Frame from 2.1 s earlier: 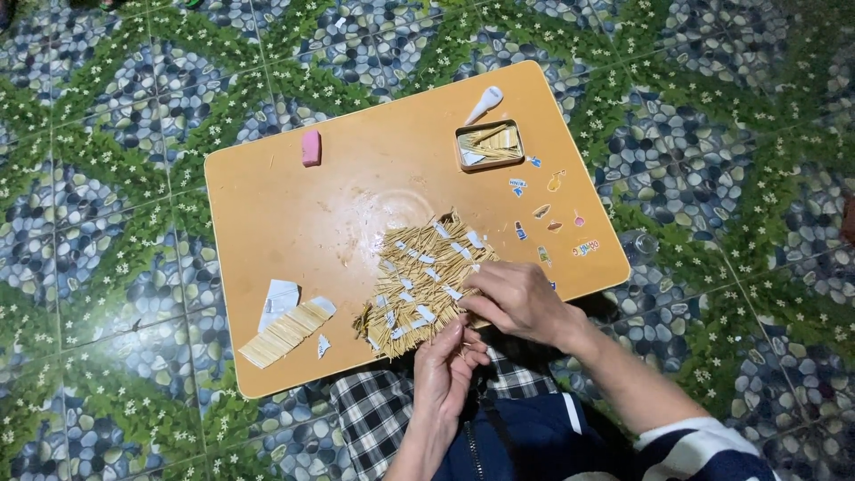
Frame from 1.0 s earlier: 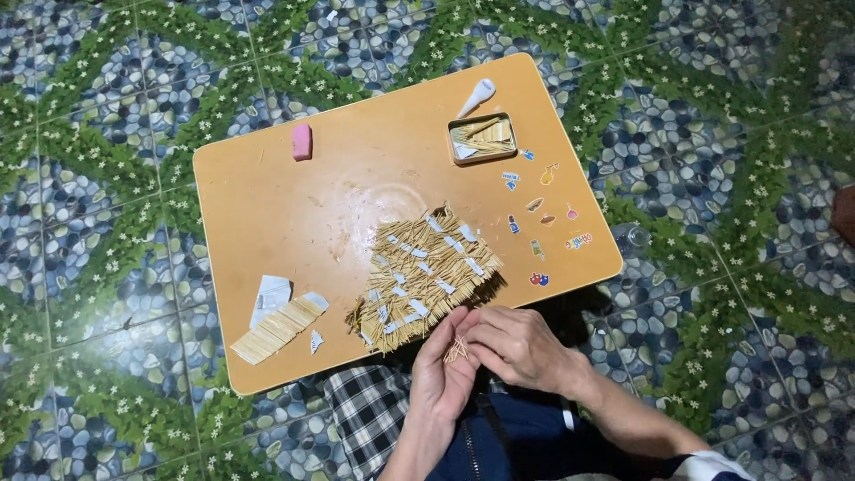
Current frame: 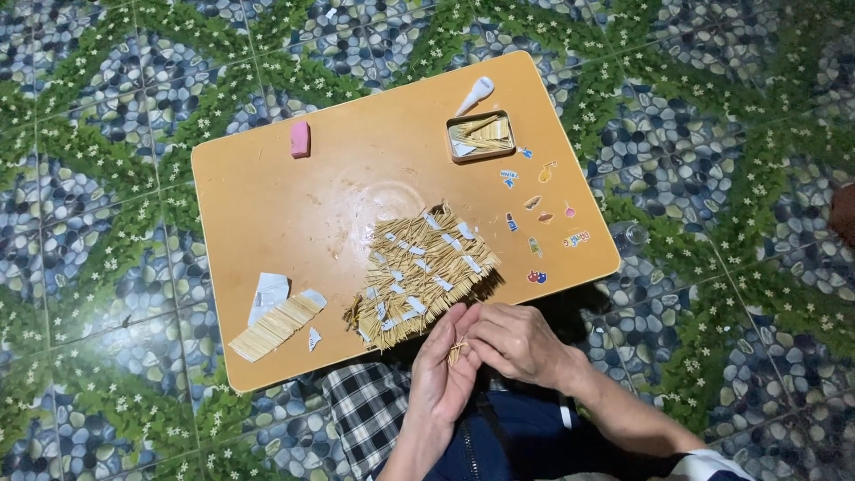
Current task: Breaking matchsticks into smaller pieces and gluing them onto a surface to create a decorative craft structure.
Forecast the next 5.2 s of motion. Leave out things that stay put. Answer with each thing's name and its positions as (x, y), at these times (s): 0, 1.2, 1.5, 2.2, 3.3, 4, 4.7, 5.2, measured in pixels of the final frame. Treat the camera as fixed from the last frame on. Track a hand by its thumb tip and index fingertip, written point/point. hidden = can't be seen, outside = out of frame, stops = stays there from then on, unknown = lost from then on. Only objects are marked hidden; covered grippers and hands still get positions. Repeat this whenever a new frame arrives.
right hand: (473, 341)/(475, 340) (474, 325)/(477, 329) (473, 328)/(477, 333) (507, 262)/(507, 264) (458, 292)/(463, 291) (457, 299)/(466, 297) stops

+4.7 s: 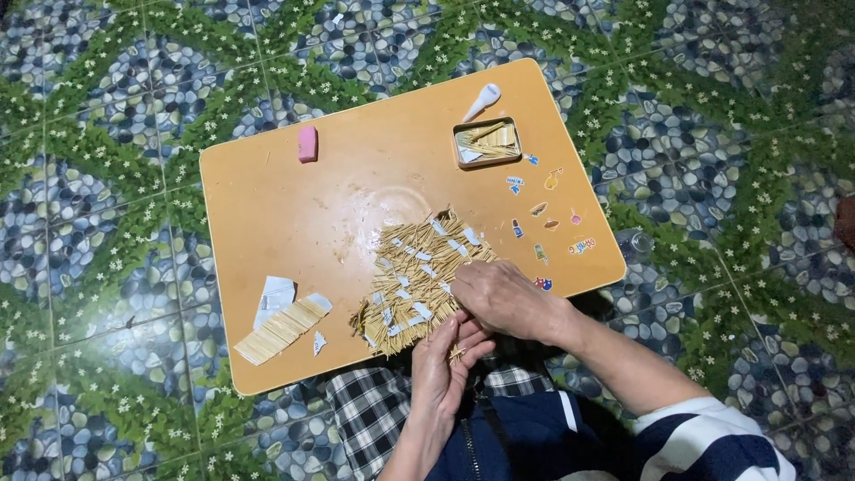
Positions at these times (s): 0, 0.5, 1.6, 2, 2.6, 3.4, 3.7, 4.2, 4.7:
right hand: (463, 297)/(474, 298) (463, 298)/(475, 297) (462, 306)/(458, 301) (441, 351)/(425, 294) (444, 313)/(414, 294) (451, 301)/(430, 276) (464, 290)/(446, 274) (451, 306)/(440, 284) (448, 301)/(444, 290)

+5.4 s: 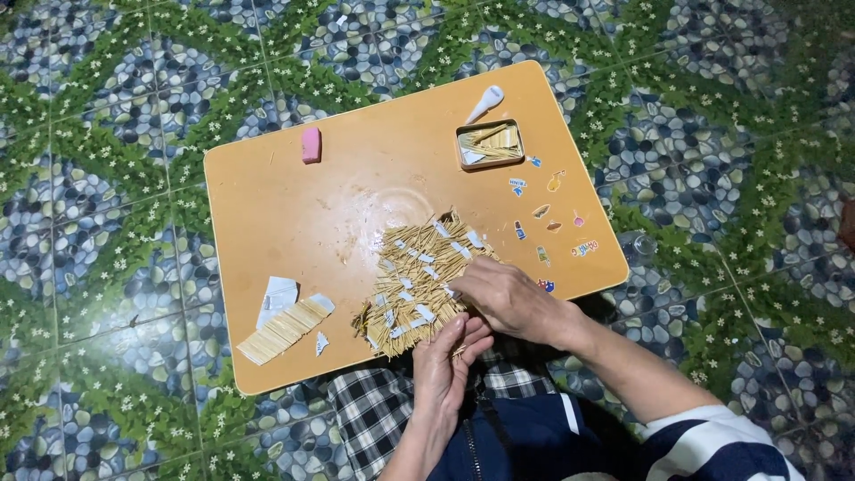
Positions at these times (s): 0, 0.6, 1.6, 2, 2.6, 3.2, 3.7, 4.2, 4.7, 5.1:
right hand: (462, 300)/(454, 290) (463, 294)/(472, 296) (461, 295)/(471, 298) (462, 298)/(471, 299) (450, 295)/(471, 298) (450, 299)/(465, 291) (475, 309)/(477, 307) (464, 316)/(469, 309) (469, 331)/(467, 334) (472, 314)/(467, 305)

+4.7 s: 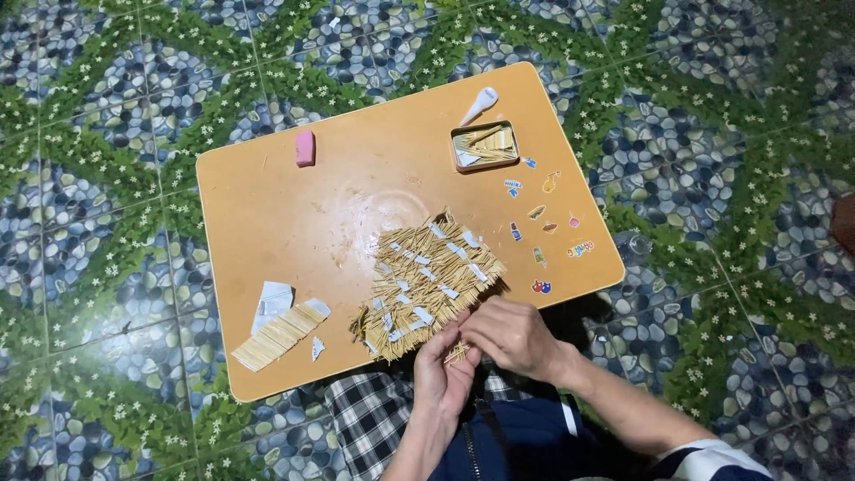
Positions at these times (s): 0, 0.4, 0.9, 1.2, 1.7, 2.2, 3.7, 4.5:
left hand: (452, 332)/(465, 316) (457, 337)/(470, 314) (455, 336)/(465, 317) (454, 335)/(466, 316) (455, 337)/(464, 315) (453, 341)/(461, 320) (375, 353)/(379, 348) (339, 349)/(340, 342)
right hand: (467, 332)/(465, 335) (469, 315)/(465, 306) (467, 315)/(463, 306) (467, 312)/(465, 308) (473, 337)/(474, 335) (467, 352)/(462, 343) (493, 279)/(491, 279) (476, 307)/(472, 305)

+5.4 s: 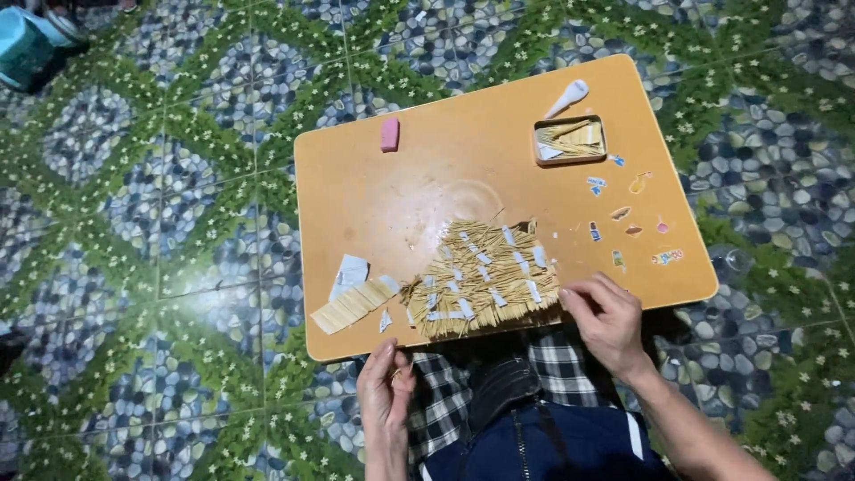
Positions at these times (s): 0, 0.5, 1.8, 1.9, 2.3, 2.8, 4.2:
bunch of broken matchstick pieces: (394, 374) (382, 383) (376, 377) (375, 379) (376, 378) (383, 372) (496, 371)
left hand: (388, 349)/(391, 338) (359, 357)/(368, 350) (352, 351)/(360, 347) (352, 351)/(360, 345) (354, 344)/(364, 335) (361, 335)/(371, 329) (493, 340)/(502, 332)
right hand: (563, 294)/(563, 295) (425, 377)/(413, 365) (367, 323)/(378, 325) (364, 326)/(373, 325) (410, 292)/(413, 297) (515, 287)/(510, 286) (511, 286)/(520, 290)

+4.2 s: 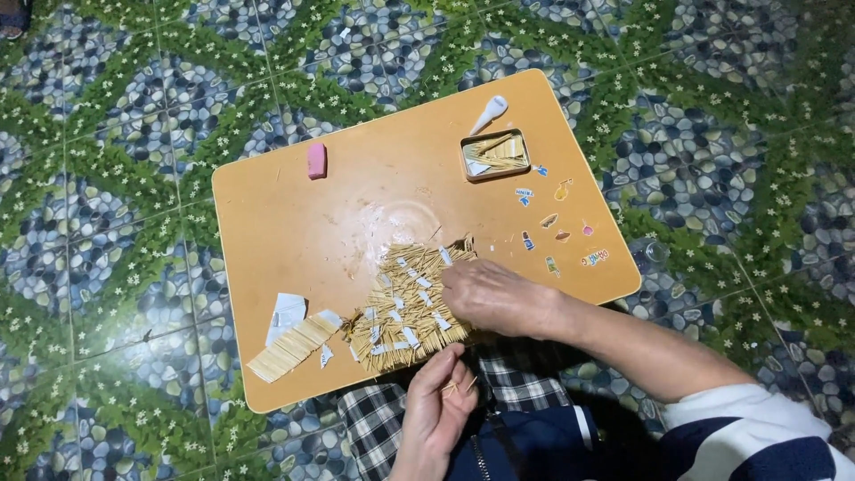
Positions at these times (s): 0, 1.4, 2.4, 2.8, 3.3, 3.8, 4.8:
bunch of broken matchstick pieces: (456, 387) (471, 374) stops
left hand: (450, 356)/(459, 347) (459, 338)/(462, 359) stops

